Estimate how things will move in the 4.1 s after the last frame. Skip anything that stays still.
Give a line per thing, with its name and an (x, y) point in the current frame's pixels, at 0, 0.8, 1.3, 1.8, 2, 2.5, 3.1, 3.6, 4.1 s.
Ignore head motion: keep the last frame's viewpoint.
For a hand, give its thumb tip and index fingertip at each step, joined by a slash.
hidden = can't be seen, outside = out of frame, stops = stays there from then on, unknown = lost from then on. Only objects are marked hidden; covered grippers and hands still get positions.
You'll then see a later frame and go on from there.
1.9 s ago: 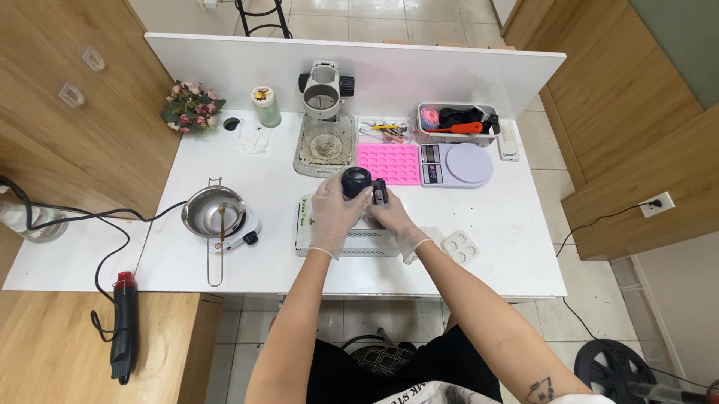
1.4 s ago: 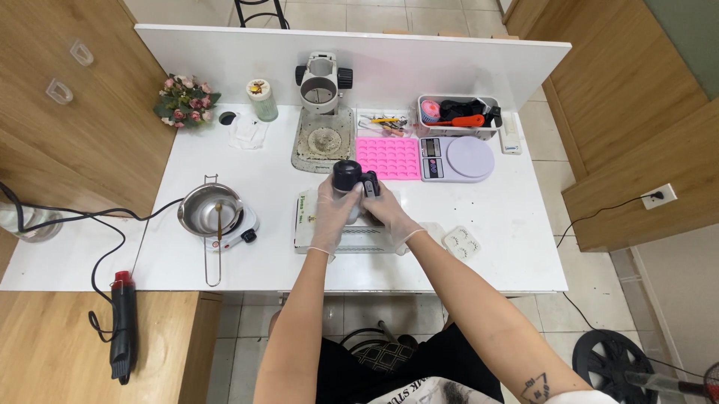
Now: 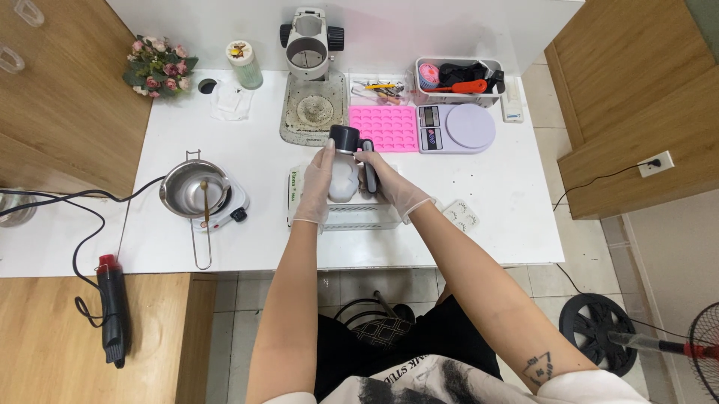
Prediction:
left hand: (329, 142)/(338, 147) (340, 147)/(337, 149) (338, 147)/(337, 148) (347, 146)/(337, 150) stops
right hand: (357, 153)/(361, 172) (356, 174)/(357, 168) stops

